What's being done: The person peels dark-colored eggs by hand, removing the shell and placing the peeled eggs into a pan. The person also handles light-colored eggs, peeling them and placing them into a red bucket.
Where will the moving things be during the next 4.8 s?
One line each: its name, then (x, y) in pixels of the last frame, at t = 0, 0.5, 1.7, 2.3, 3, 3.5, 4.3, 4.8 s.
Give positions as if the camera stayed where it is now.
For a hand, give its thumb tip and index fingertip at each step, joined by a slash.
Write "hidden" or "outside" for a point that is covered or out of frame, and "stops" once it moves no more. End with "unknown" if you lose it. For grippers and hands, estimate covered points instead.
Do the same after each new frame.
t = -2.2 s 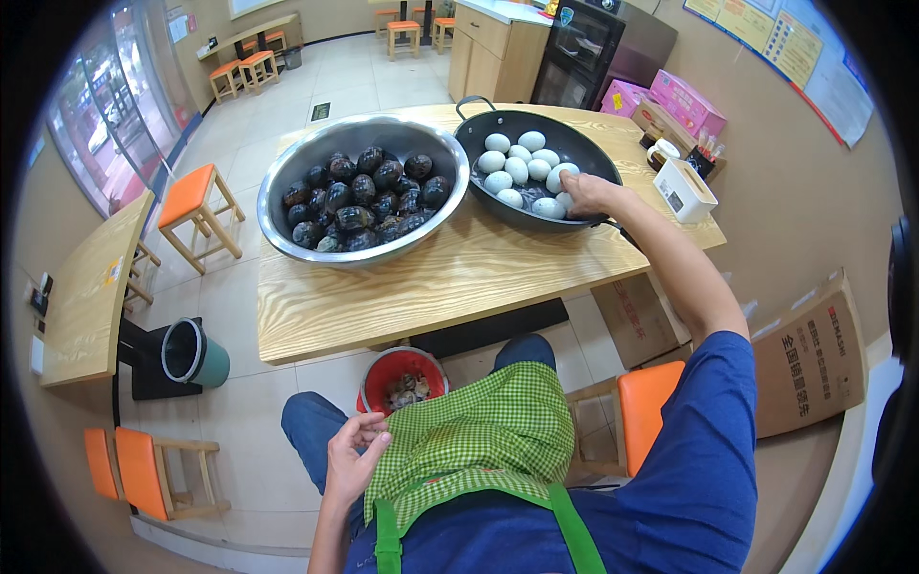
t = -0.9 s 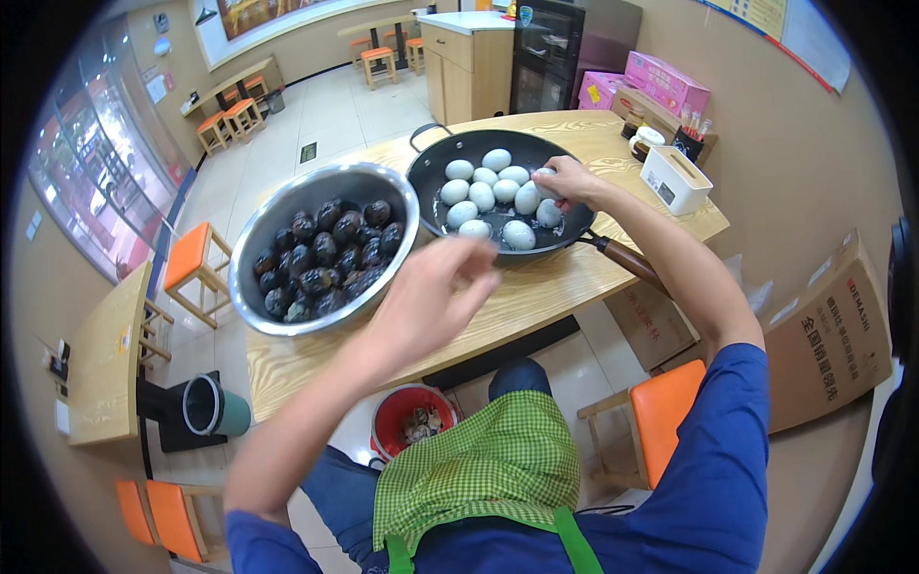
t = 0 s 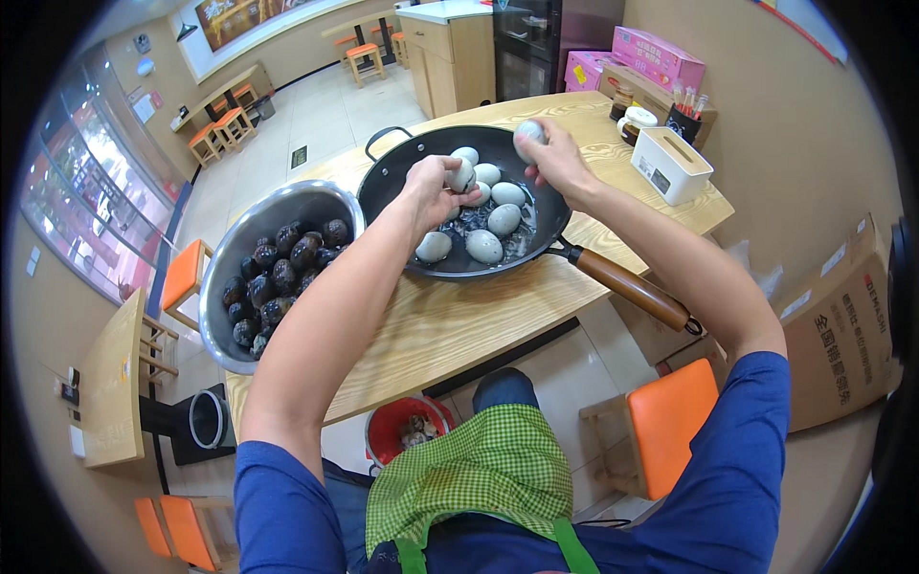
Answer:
pale blue-green egg: (530, 138) (496, 144) (506, 132) (469, 144) hidden hidden (514, 217) (514, 217)
pale blue-green egg: (458, 174) (458, 185) (439, 167) (446, 185) (448, 201) (443, 205) (440, 206) (435, 196)
left hand: (461, 158)/(468, 165) (451, 166)/(472, 172) (435, 166)/(440, 171) (437, 165)/(462, 173) (457, 185)/(449, 191) (440, 189)/(441, 194) (438, 188)/(444, 197) (425, 183)/(436, 184)
right hand: (521, 136)/(529, 131) (483, 151)/(487, 140) (492, 134)/(501, 125) (465, 143)/(476, 129) (507, 206)/(510, 183) (499, 219)/(506, 214) (459, 265)/(458, 230) (476, 154)/(489, 133)

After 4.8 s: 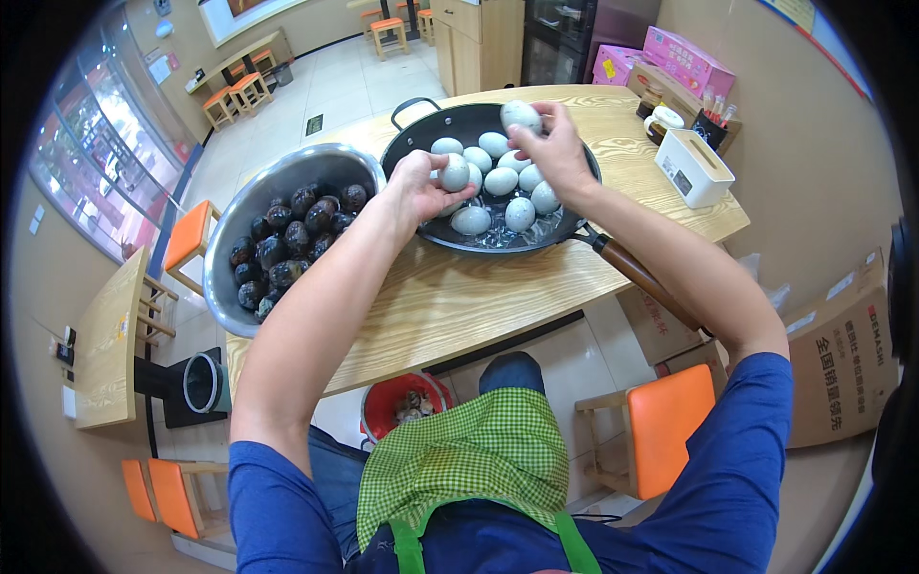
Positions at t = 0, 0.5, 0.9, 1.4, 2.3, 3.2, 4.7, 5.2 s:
pale blue-green egg: (454, 172) (453, 172) (474, 170) (479, 161) (474, 164) (460, 172) (458, 173) (490, 211)
pale blue-green egg: (520, 118) (488, 153) (508, 162) (510, 145) (512, 173) (501, 169) (484, 162) (520, 137)
left hand: (445, 158)/(455, 161) (448, 157)/(471, 162) (482, 162)/(481, 169) (468, 146)/(483, 149) (477, 152)/(471, 159) (456, 157)/(458, 160) (450, 156)/(466, 159) (447, 176)/(445, 163)
right hand: (501, 133)/(514, 114) (496, 151)/(488, 142) (504, 149)/(495, 158) (513, 129)/(504, 133) (522, 200)/(500, 172) (505, 150)/(490, 162) (480, 173)/(483, 137) (530, 129)/(518, 127)

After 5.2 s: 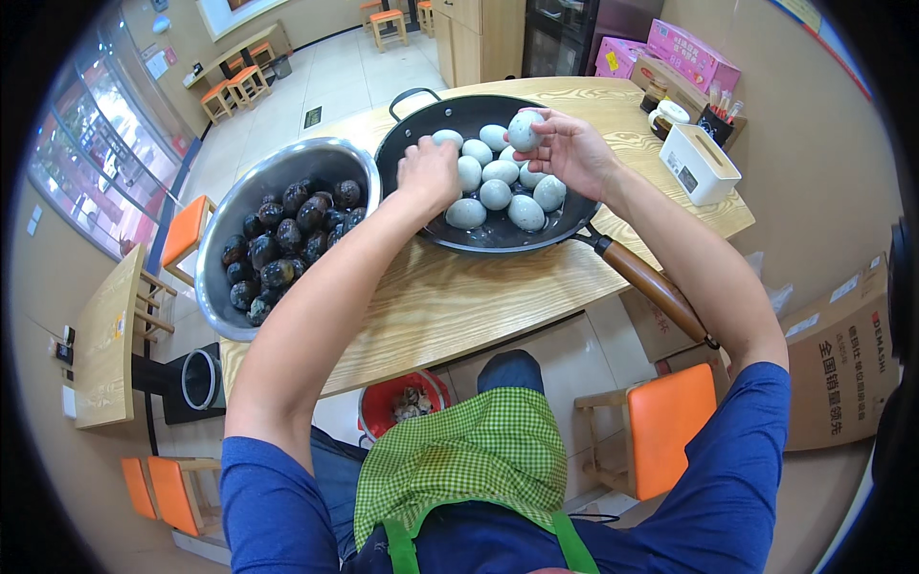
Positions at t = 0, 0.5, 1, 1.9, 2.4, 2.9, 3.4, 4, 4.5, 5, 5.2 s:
pale blue-green egg: (526, 129) (516, 157) (487, 135) (505, 124) (502, 127) (516, 148) (524, 211) stops
pale blue-green egg: hidden (445, 200) (476, 170) (471, 154) (464, 160) (466, 157) (449, 169) (457, 174) (458, 161) (456, 161) (460, 170)
pale blue-green egg: hidden hidden hidden (502, 174) (502, 174) (502, 174) (500, 174) (469, 143) (497, 108) (482, 119) (469, 130)
left hand: (449, 169)/(447, 156) (455, 200)/(441, 191) (462, 152)/(487, 151) (453, 133)/(477, 145) (448, 133)/(478, 139) (463, 132)/(472, 140) (451, 140)/(455, 147) (444, 148)/(466, 147) (443, 141)/(470, 142) (442, 136)/(473, 135) (445, 149)/(469, 145)
right hand: (536, 122)/(523, 119) (504, 155)/(496, 140) (486, 147)/(482, 105) (489, 144)/(506, 110) (500, 123)/(494, 111) (504, 157)/(506, 134) (516, 186)/(499, 161) (462, 150)/(465, 125) (495, 99)/(492, 93) (474, 143)/(476, 105) (463, 151)/(470, 111)

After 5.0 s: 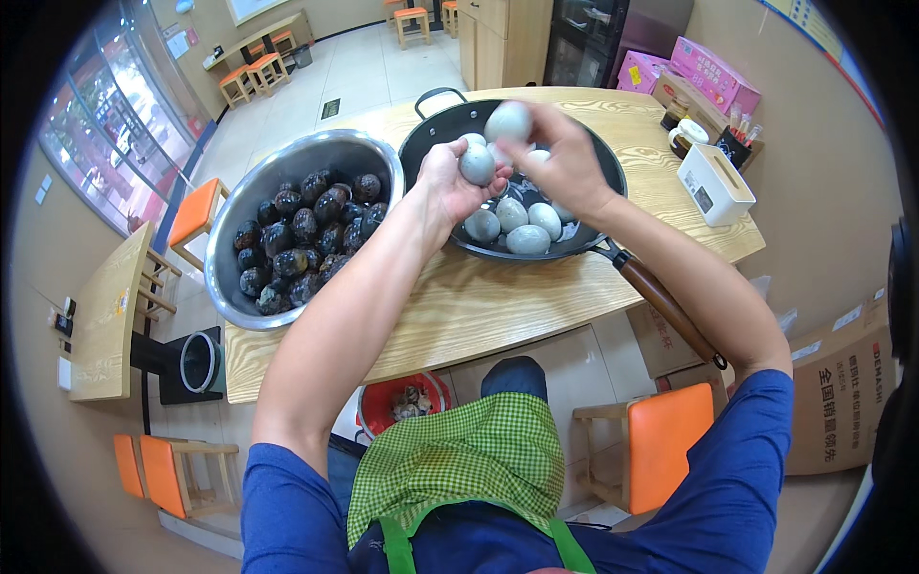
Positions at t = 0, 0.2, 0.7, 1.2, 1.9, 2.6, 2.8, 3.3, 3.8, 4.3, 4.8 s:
pale blue-green egg: (477, 165) (478, 174) (472, 154) (473, 153) (497, 176) (472, 197) stops
pale blue-green egg: (508, 125) (494, 135) (503, 126) (500, 122) (533, 190) stops
pale blue-green egg: (553, 180) (553, 180) (553, 180) (553, 180) (553, 180) (563, 182) (569, 183) (514, 120) (522, 139) (511, 133) (528, 140)
left hand: (464, 139)/(494, 140) (466, 152)/(490, 150) (459, 143)/(486, 146) (461, 144)/(483, 143) (491, 182)/(482, 157) (511, 142)/(492, 154) (494, 133)/(503, 154) (482, 139)/(510, 143) (488, 126)/(509, 141) (475, 130)/(504, 140) (479, 130)/(507, 135)
right hand: (498, 149)/(502, 111) (488, 156)/(496, 116) (499, 158)/(518, 117) (498, 153)/(519, 113) (548, 162)/(541, 149) (553, 185)/(558, 167) (567, 189)/(570, 176) (516, 128)/(513, 95) (514, 158)/(522, 127) (512, 145)/(505, 110) (514, 166)/(524, 119)

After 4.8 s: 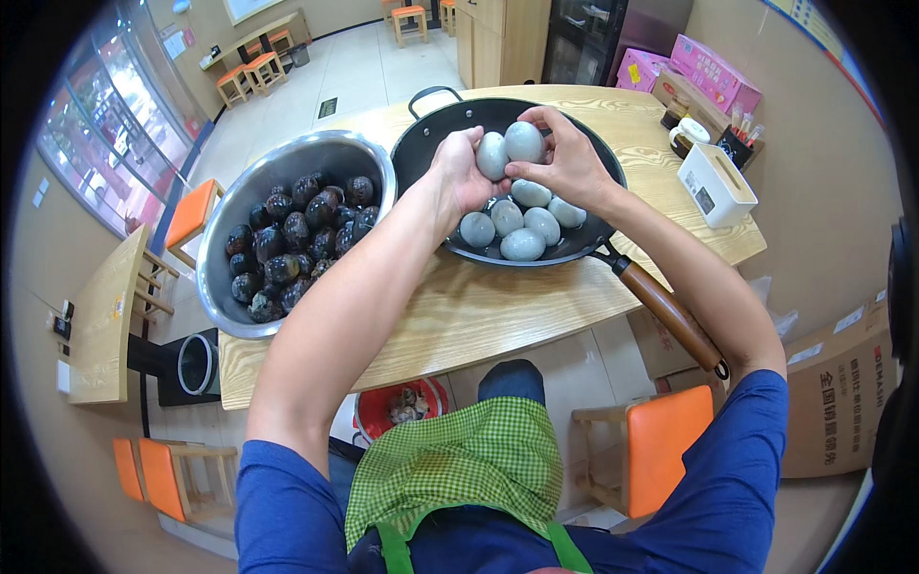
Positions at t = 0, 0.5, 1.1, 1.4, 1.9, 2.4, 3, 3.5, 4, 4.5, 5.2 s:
pale blue-green egg: (524, 142) (555, 116) (574, 189) (574, 189) hidden hidden hidden hidden hidden hidden hidden
pale blue-green egg: (491, 155) (496, 150) (469, 147) (485, 156) (479, 149) (478, 149) (473, 150) (496, 185) stops
pale blue-green egg: hidden (521, 167) (521, 167) (523, 154) (515, 105) (508, 137) (516, 136) (531, 131) (517, 143) (536, 100) (551, 90)
pale blue-green egg: hidden hidden hidden hidden hidden hidden hidden hidden (458, 164) (486, 139) (485, 142)
left hand: (475, 131)/(504, 137) (483, 128)/(496, 140) (462, 121)/(462, 132) (481, 133)/(479, 142) (467, 136)/(481, 136) (467, 119)/(493, 128) (453, 134)/(477, 137) (477, 146)/(476, 157) (460, 172)/(463, 158) (483, 129)/(492, 131) (472, 122)/(486, 131)
right hand: (510, 168)/(521, 120) (531, 124)/(547, 84) (528, 170)/(543, 143) (516, 166)/(532, 141) (497, 139)/(507, 88) (508, 140)/(504, 117) (518, 131)/(507, 129) (523, 136)/(522, 130) (510, 150)/(517, 132) (526, 110)/(537, 76) (550, 82)/(546, 85)

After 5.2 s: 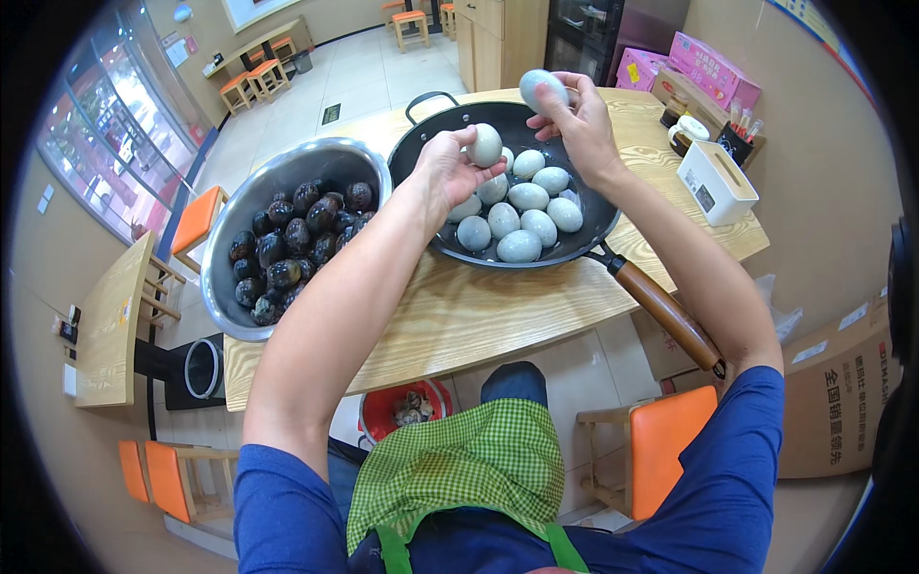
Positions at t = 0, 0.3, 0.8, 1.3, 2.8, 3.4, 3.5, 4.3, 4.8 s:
pale blue-green egg: (543, 90) (506, 134) (529, 99) (515, 111) (545, 132) (517, 136) (522, 130) (513, 143) (534, 136)
pale blue-green egg: (482, 145) (484, 151) (478, 151) (472, 147) (452, 183) stops
pale blue-green egg: hidden hidden hidden hidden (482, 142) (494, 167) (497, 167) (482, 154) (492, 162)
left hand: (469, 125)/(483, 133) (469, 128)/(498, 132) (463, 129)/(488, 133) (446, 128)/(485, 129) (488, 139)/(481, 132) (485, 136)/(510, 139) (486, 137)/(510, 142) (477, 120)/(494, 135) (485, 165)/(495, 154)
right hand: (543, 83)/(540, 86) (508, 123)/(502, 120) (496, 130)/(508, 90) (500, 129)/(515, 84) (535, 133)/(544, 112) (516, 140)/(525, 100) (519, 139)/(527, 101) (511, 156)/(519, 112) (525, 147)/(540, 114)

